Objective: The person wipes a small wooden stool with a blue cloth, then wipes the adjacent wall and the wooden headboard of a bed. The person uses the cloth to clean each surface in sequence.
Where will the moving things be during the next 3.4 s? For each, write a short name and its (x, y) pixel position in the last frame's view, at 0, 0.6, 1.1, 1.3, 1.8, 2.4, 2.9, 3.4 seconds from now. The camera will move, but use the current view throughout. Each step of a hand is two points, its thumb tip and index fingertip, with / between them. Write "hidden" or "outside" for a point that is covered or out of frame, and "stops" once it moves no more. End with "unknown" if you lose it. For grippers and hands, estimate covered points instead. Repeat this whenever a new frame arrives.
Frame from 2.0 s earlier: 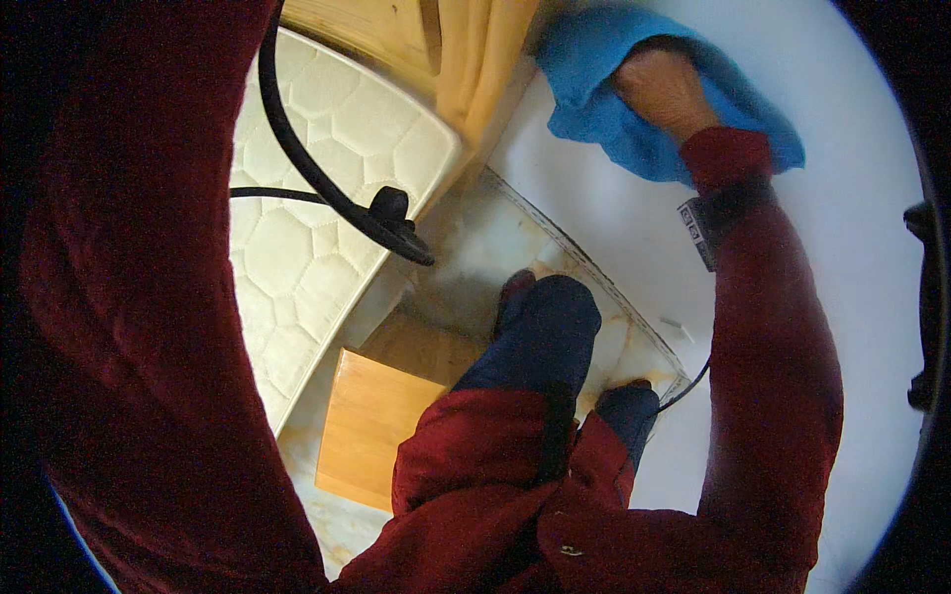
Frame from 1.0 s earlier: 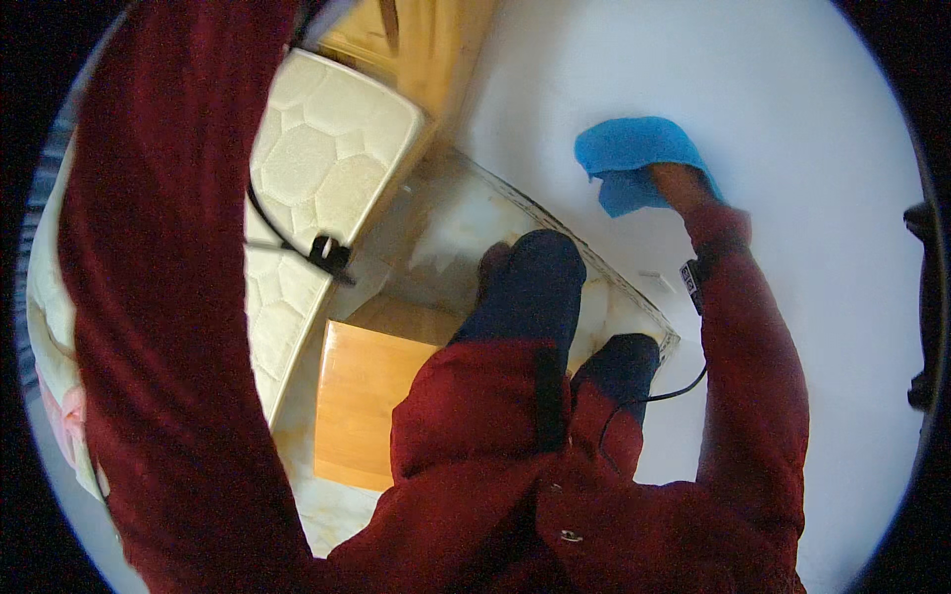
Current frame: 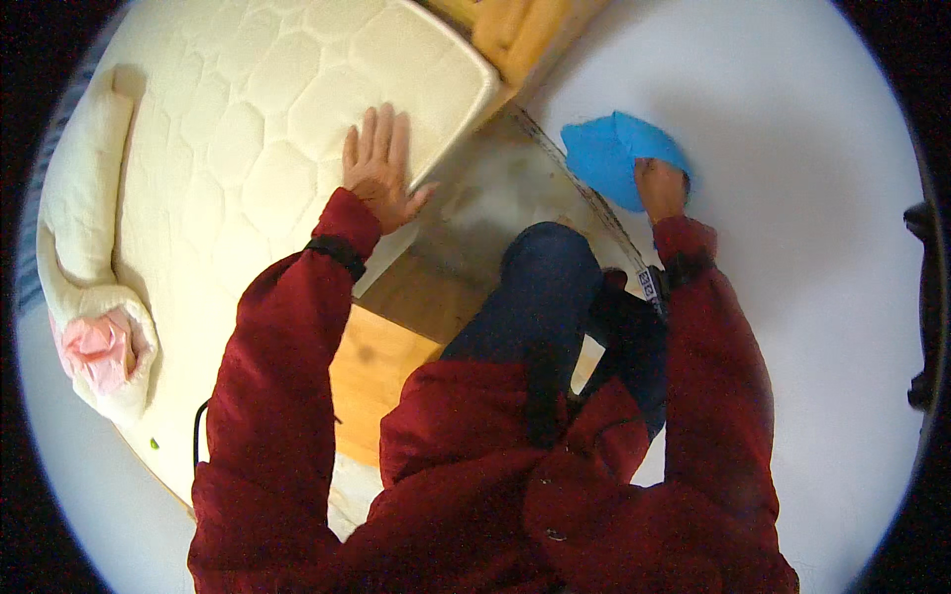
blue cloth: (615, 156) (549, 122) (524, 140) (481, 167) (537, 138) (529, 150) (523, 159) (502, 166)
left hand: (428, 181)/(400, 114) (424, 194)/(404, 120) (441, 189)/(419, 113) (440, 183)/(417, 112) (456, 186)/(431, 114) (477, 178)/(435, 114) (479, 177)/(435, 110) (448, 177)/(401, 118)
right hand: (634, 161)/(641, 171) (556, 102)/(560, 100) (535, 123)/(533, 113) (501, 133)/(494, 133) (556, 109)/(555, 108) (495, 163)/(484, 165) (533, 136)/(524, 129) (517, 110)/(507, 113)

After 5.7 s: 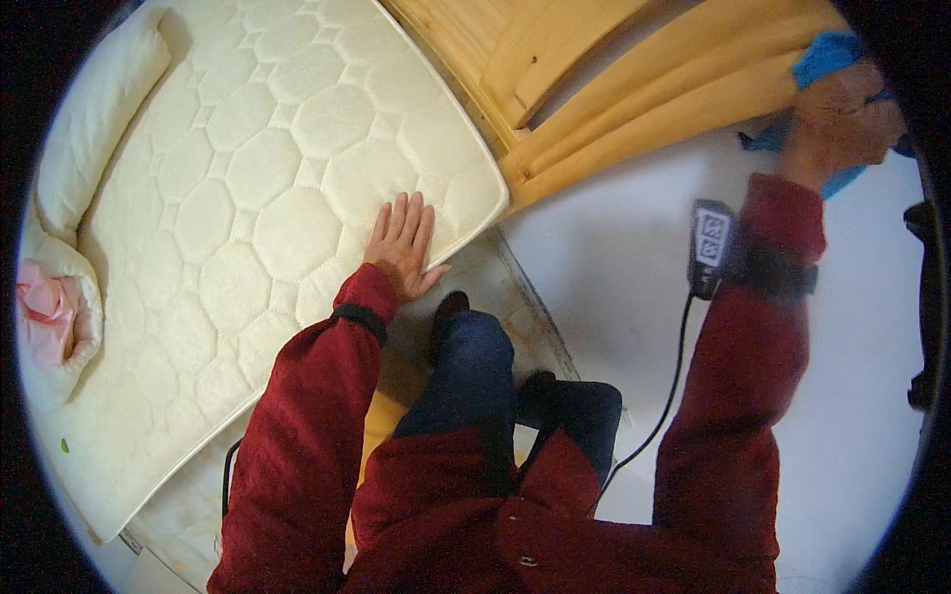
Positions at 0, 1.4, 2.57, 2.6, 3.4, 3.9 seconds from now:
left hand: (445, 263)/(426, 205) (327, 317)/(307, 271) stops

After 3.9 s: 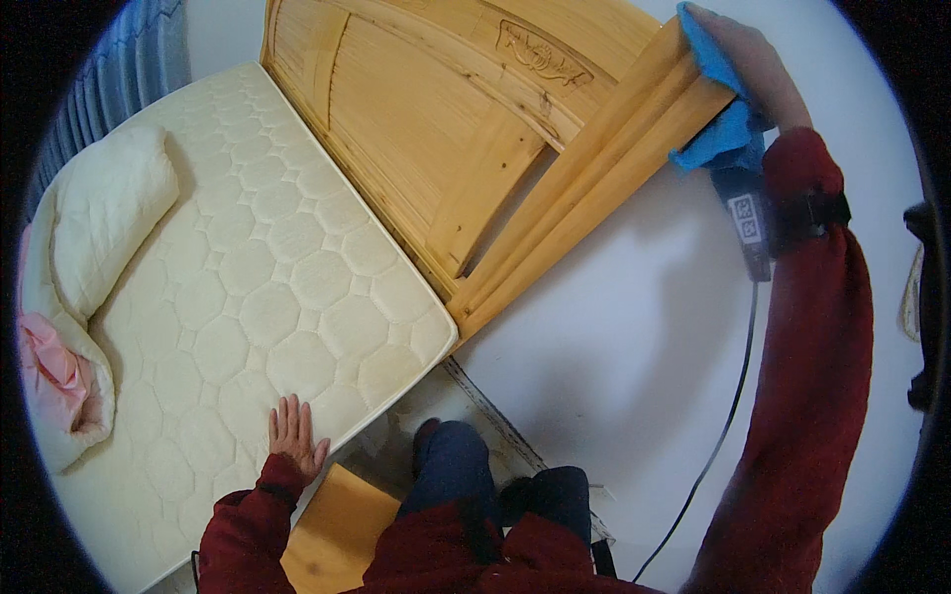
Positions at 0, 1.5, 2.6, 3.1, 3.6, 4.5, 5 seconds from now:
blue cloth: (725, 119) (711, 119) (693, 155) (716, 111) (704, 141) (672, 199) (709, 145)
left hand: (324, 443)/(302, 405) (323, 446)/(301, 408) (769, 63)/(732, 48) (747, 62)/(706, 39) (739, 74)/(723, 57) (651, 195)/(672, 177) (683, 100)/(701, 52)
right hand: (709, 29)/(701, 25) (694, 23)/(703, 38) (680, 69)/(718, 33) (672, 106)/(744, 83) (645, 169)/(697, 137) (747, 298)/(756, 283) (816, 302)/(821, 292)

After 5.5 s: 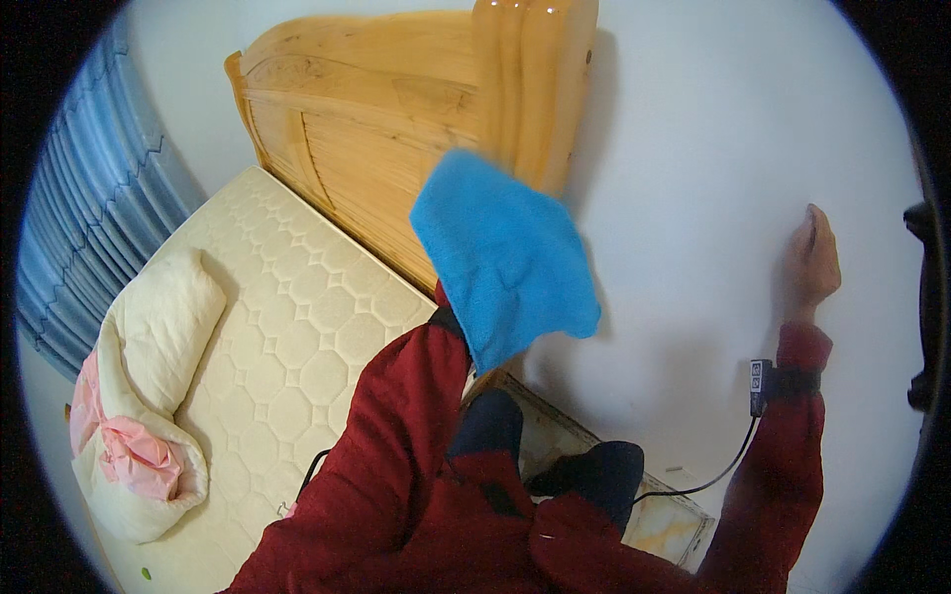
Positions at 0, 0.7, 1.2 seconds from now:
blue cloth: (502, 260) (438, 157) (443, 163)
left hand: (519, 220)/(509, 184) (466, 126)/(456, 101) (467, 162)/(464, 146)

